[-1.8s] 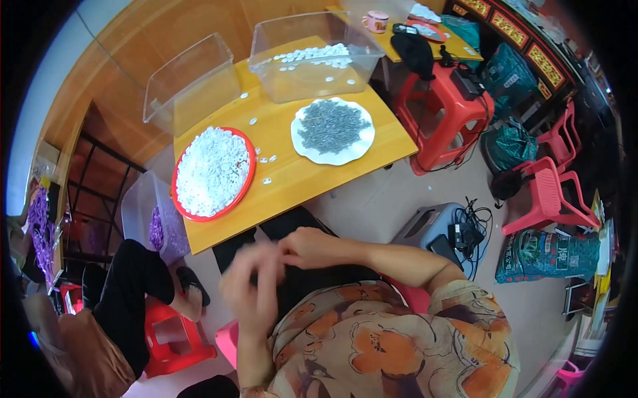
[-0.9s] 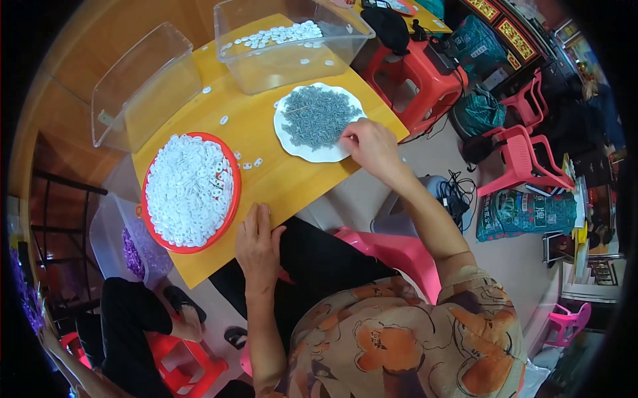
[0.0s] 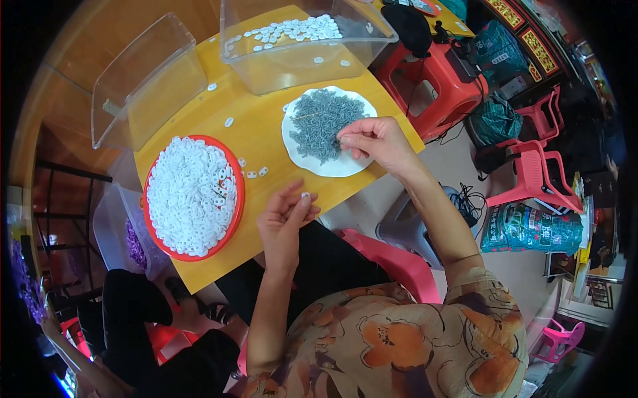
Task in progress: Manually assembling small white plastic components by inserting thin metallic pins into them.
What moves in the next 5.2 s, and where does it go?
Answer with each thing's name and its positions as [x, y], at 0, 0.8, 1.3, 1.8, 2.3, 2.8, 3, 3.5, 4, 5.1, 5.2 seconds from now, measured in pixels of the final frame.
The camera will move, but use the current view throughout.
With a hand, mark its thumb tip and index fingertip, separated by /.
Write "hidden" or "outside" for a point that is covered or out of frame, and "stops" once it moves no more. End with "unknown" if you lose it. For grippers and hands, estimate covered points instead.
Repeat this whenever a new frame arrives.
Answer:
white plastic clip half: [305, 196] [242, 219] [243, 215] [247, 219] [247, 220] [242, 218] [243, 220] [246, 223] [250, 220] [255, 218] [255, 218]
thin metal spring pin: [337, 140] [249, 215] [250, 216] [252, 218] [251, 219] [250, 214] [252, 216] [255, 216] [258, 216] stops
left hand: [307, 198]/[309, 189] [242, 224]/[236, 212] [245, 221]/[240, 213] stops
right hand: [346, 141]/[342, 141] [258, 212]/[250, 203] [261, 211]/[254, 203] [260, 216]/[254, 201] [260, 216]/[263, 197] [263, 212]/[256, 204] [265, 212]/[257, 207] [286, 218]/[283, 214] [269, 212]/[270, 211] stops

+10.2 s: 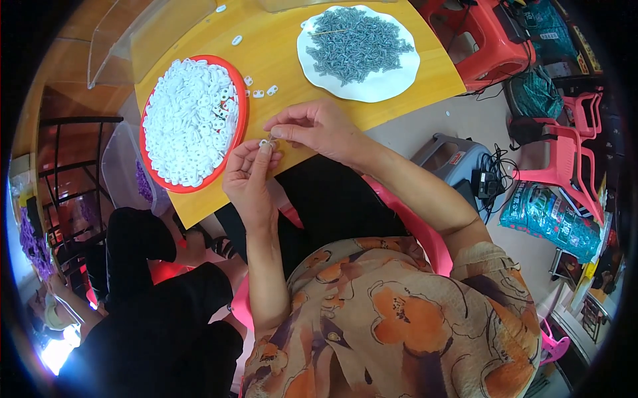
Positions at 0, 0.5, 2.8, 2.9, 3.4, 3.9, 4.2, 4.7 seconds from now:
white plastic clip half: [265, 143] [266, 143] [266, 144] [268, 148] [259, 175] [256, 209] hidden hidden
thin metal spring pin: [270, 140] [271, 142] [272, 145] [274, 149] [265, 175] [260, 205] hidden hidden
left hand: [265, 146]/[262, 141] [268, 146]/[263, 141] [269, 146]/[265, 141] [269, 152]/[265, 146] [261, 179]/[258, 171] [257, 214]/[254, 205] unknown
right hand: [279, 132]/[272, 129] [280, 137]/[279, 138] [260, 117]/[258, 112] [237, 109]/[233, 104] [232, 101]/[234, 96] [217, 95]/[220, 93] [215, 128]/[215, 119] [218, 110]/[217, 105]

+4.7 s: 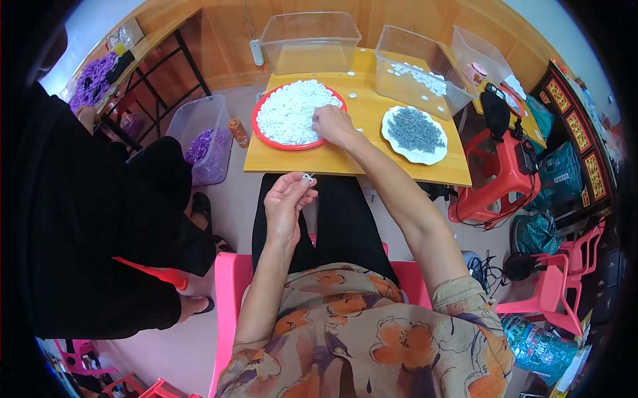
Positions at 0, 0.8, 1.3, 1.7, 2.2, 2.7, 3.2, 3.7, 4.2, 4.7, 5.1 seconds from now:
white plastic clip half: hidden [295, 173] [295, 172] [300, 173] [298, 171] [327, 189] [330, 193] [326, 191] [335, 201] [334, 205] [330, 200]
thin metal spring pin: hidden [299, 174] [300, 173] [304, 173] [303, 173] [331, 191] [333, 195] [328, 193] [338, 205] [337, 208] [333, 202]
white plastic clip half: hidden hidden hidden hidden [312, 116] [328, 171] [324, 181] [320, 180] [325, 189] [333, 191] [334, 189]
right hand: [320, 123]/[320, 121] [323, 125]/[323, 124] [316, 125]/[316, 123] [318, 118]/[318, 122] [315, 115]/[313, 119] [333, 169]/[329, 171] [331, 180]/[329, 180] [353, 145]/[351, 147] [332, 189]/[334, 183] [338, 188]/[340, 188] [342, 186]/[342, 189]

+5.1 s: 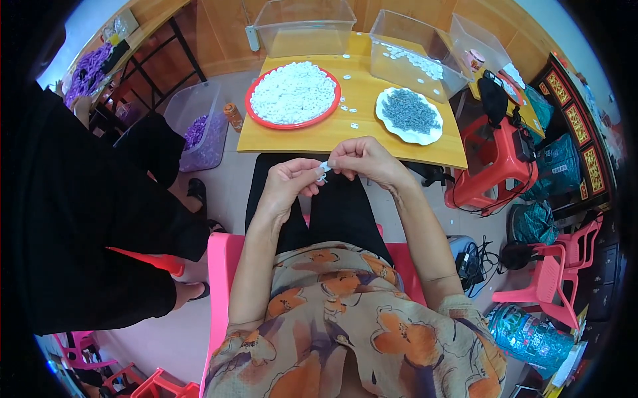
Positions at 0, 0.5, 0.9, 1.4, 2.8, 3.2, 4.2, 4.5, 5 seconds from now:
white plastic clip half: [322, 178] [322, 178] [302, 151] [303, 152] [306, 155] [306, 152] [313, 153] [314, 153] [316, 163]
thin metal spring pin: [325, 180] [316, 165] [308, 152] [309, 152] [312, 153] [311, 152] [317, 153] [317, 153] hidden
white plastic clip half: [326, 166] [324, 166] [321, 154] [320, 148] [321, 150] [320, 151] [319, 151] [318, 151] [321, 159]
left hand: [322, 171]/[325, 167] [320, 169]/[328, 165] [299, 153]/[300, 142] [305, 155]/[304, 149] [310, 155]/[306, 150] [308, 155]/[305, 148] [314, 155]/[310, 151] [314, 155]/[310, 151] [323, 165]/[331, 150]
right hand: [334, 163]/[333, 167] [332, 164]/[325, 161] [329, 150]/[324, 150] [331, 148]/[325, 140] [330, 152]/[324, 142] [332, 151]/[325, 144] [329, 153]/[323, 143] [328, 155]/[322, 143] [333, 158]/[346, 148]

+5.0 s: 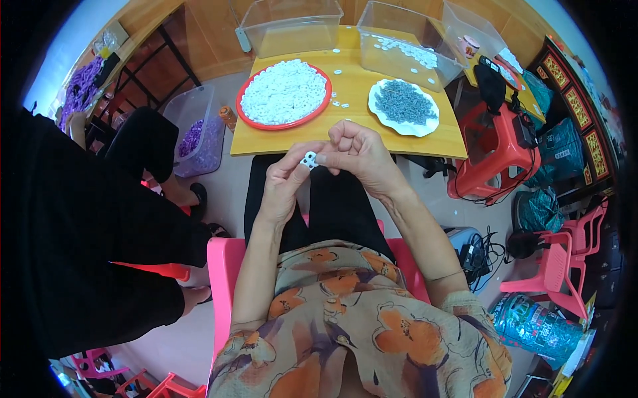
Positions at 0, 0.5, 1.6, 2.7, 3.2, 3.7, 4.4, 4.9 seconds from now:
white plastic clip half: [306, 163] [299, 160] [307, 187] [302, 165] outside hidden hidden hidden
white plastic clip half: [311, 158] [302, 157] [308, 180] [302, 163] outside hidden hidden hidden
left hand: [312, 165]/[321, 148] [302, 162]/[310, 147] [305, 191]/[319, 164] [308, 167]/[311, 151] [288, 152]/[295, 139] [293, 154]/[302, 149] [319, 164]/[329, 159] [320, 165]/[329, 160]
right hand: [323, 157]/[335, 146] [315, 158]/[317, 166] [313, 196]/[329, 185] [320, 162]/[317, 184] [392, 7]/[383, 20] [344, 138]/[351, 127] [331, 178]/[326, 168] [418, 120]/[415, 120]

